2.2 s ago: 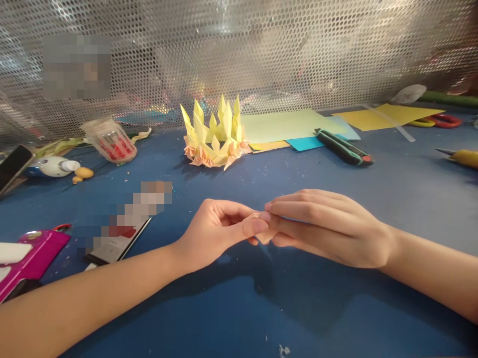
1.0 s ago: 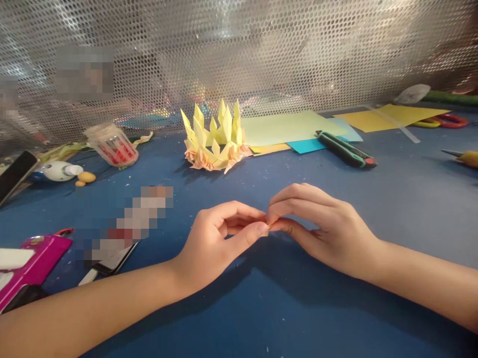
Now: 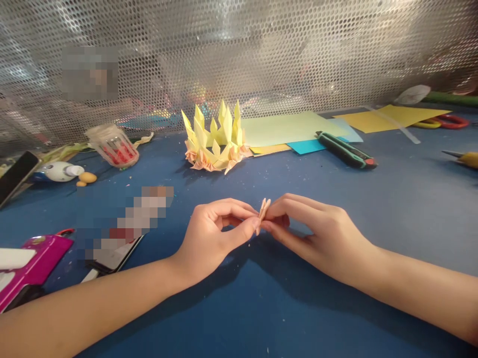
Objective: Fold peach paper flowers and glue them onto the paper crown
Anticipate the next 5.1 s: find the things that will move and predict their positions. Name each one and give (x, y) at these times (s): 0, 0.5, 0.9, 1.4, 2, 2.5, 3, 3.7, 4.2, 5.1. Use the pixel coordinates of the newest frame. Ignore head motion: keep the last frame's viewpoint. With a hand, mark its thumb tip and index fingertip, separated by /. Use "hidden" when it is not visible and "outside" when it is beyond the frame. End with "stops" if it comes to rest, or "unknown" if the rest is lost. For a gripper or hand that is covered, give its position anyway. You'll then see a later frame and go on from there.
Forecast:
small peach paper flower: (263, 214) (266, 218) (263, 222) (260, 215) (261, 218) (253, 214) (261, 222) (260, 216) (263, 209) (262, 204)
left hand: (260, 221)/(263, 229) (263, 224)/(267, 234) (258, 222)/(247, 218) (254, 220)/(267, 226) (265, 228)/(256, 228) (263, 221)/(241, 209) (268, 232)/(241, 214) (263, 215)/(266, 219) (269, 224)/(270, 202) (256, 205)/(270, 196)
right hand: (268, 225)/(267, 229) (259, 236)/(268, 237) (262, 226)/(267, 236) (261, 222)/(261, 225) (258, 240)/(266, 234) (262, 221)/(263, 229) (260, 226)/(262, 230) (267, 218)/(265, 224) (269, 212)/(276, 226) (264, 209)/(269, 225)

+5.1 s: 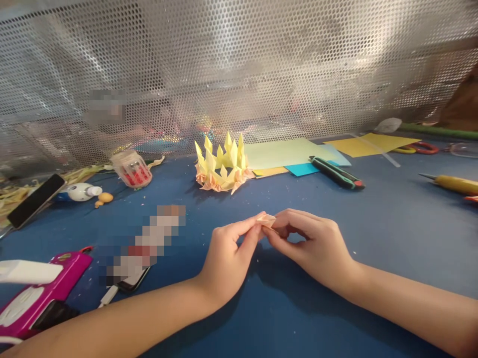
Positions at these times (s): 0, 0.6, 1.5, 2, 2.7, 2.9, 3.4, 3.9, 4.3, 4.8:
small peach paper flower: (267, 221) (254, 223) (256, 223) (257, 230) (255, 233) (260, 216) (255, 223) (254, 230) (259, 217) (256, 221)
left hand: (262, 222)/(273, 215) (261, 225)/(273, 231) (257, 213)/(261, 214) (263, 213)/(269, 235) (260, 211)/(263, 251) (272, 229)/(258, 216) (258, 212)/(259, 228) (260, 209)/(247, 250) (268, 229)/(251, 214) (263, 220)/(261, 219)
right hand: (269, 226)/(274, 239) (263, 220)/(256, 226) (261, 221)/(261, 227) (268, 220)/(264, 226) (272, 225)/(270, 237) (269, 214)/(270, 223) (262, 219)/(264, 229) (267, 228)/(263, 234) (265, 212)/(266, 222) (262, 215)/(263, 226)

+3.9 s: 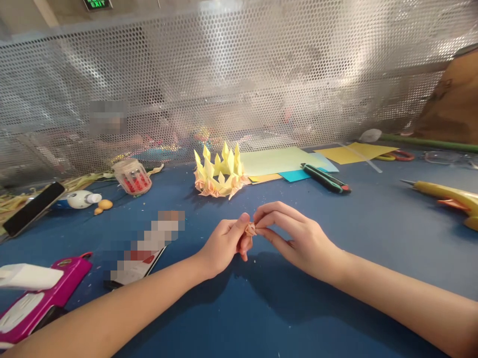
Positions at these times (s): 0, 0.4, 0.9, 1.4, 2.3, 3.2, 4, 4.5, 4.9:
small peach paper flower: (250, 230) (254, 218) (252, 222) (256, 226) (258, 228) (259, 229) (257, 232) (255, 225) (256, 224)
yellow hot glue gun: (456, 199) (456, 199) (456, 199) (456, 199) (456, 199) (456, 199) (453, 145) (300, 171) (303, 196)
left hand: (255, 210)/(244, 249) (262, 228)/(247, 216) (258, 220)/(256, 220) (260, 220)/(260, 232) (261, 220)/(262, 229) (271, 232)/(264, 225) (268, 238)/(259, 234) (266, 232)/(255, 220) (265, 228)/(258, 218)
right hand: (262, 228)/(258, 234) (260, 213)/(261, 222) (257, 216)/(259, 227) (264, 220)/(264, 224) (273, 232)/(259, 234) unknown

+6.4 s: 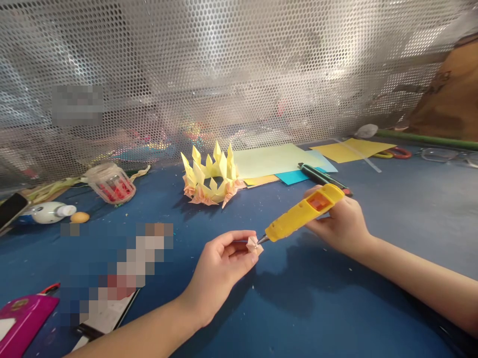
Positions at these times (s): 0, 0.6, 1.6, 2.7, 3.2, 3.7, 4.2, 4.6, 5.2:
small peach paper flower: (253, 244) (251, 244) (241, 227) hidden hidden outside (329, 318) (299, 306) (293, 302)
yellow paper crown with peach flowers: (211, 182) (211, 182) (211, 182) (212, 180) (220, 199) (244, 237) (242, 241) (240, 242) (243, 245)
yellow hot glue gun: (307, 210) (307, 214) (418, 188) stops
left hand: (264, 250)/(258, 235) (261, 250)/(252, 234) (245, 222)/(242, 222) (202, 178)/(197, 172) (227, 195)/(223, 192) (290, 275)/(282, 204) (312, 310)/(270, 220) (280, 296)/(285, 263) (266, 284)/(287, 273)
right hand: (294, 207)/(304, 208) (295, 207)/(304, 206) (376, 137)/(382, 136) unknown

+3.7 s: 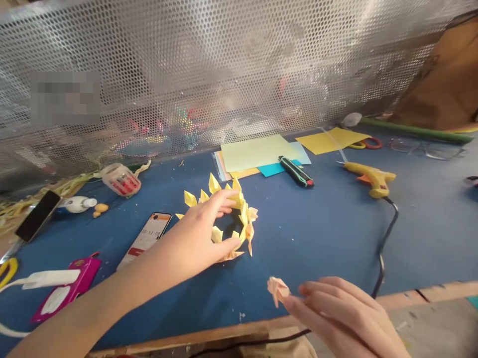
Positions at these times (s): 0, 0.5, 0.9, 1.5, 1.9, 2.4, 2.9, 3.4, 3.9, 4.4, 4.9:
small peach paper flower: (278, 290) (255, 260) (246, 257) (245, 256) (244, 254) (241, 250) hidden hidden hidden hidden hidden
left hand: (234, 239)/(237, 198) (236, 254)/(236, 208) (235, 252)/(243, 235) (229, 246)/(245, 240) (230, 246)/(245, 245) (230, 246)/(245, 245) (232, 250)/(248, 245) (233, 247)/(244, 252) (231, 249)/(247, 247) stops
right hand: (317, 315)/(283, 301) (264, 267)/(262, 275) (252, 263)/(253, 272) (251, 260)/(250, 268) (252, 260)/(250, 267) (259, 264)/(241, 261) (262, 272)/(243, 266) (260, 265)/(240, 260) (265, 269)/(241, 259) (264, 268)/(236, 250) (262, 264)/(235, 247)

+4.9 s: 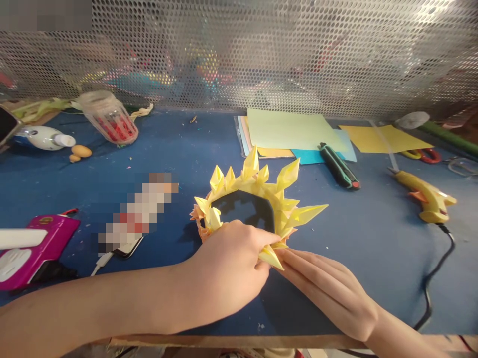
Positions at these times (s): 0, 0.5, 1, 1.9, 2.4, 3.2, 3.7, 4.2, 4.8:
small peach paper flower: hidden hidden hidden hidden hidden (269, 242) (253, 211) (220, 152) hidden
yellow paper crown with peach flowers: (244, 211) (244, 211) (245, 211) (245, 210) (244, 210) (243, 202) (226, 178) (207, 131) (206, 137)
green and black utility knife: (339, 166) (339, 166) (339, 166) (339, 166) (339, 166) (339, 166) (339, 166) (341, 163) (384, 169)
left hand: (268, 257)/(288, 257) (270, 255)/(289, 252) (269, 257)/(292, 249) (266, 258)/(291, 239) (270, 256)/(292, 251) (261, 232)/(267, 213) (243, 196)/(252, 192) (220, 146)/(223, 141) (238, 110)/(243, 89)
right hand: (308, 285)/(282, 260) (311, 282)/(281, 260) (312, 284)/(281, 263) (313, 285)/(282, 263) (309, 283)/(282, 261) (313, 287)/(295, 289) (320, 256)/(302, 250) (339, 173)/(348, 165) (376, 181)/(387, 177)

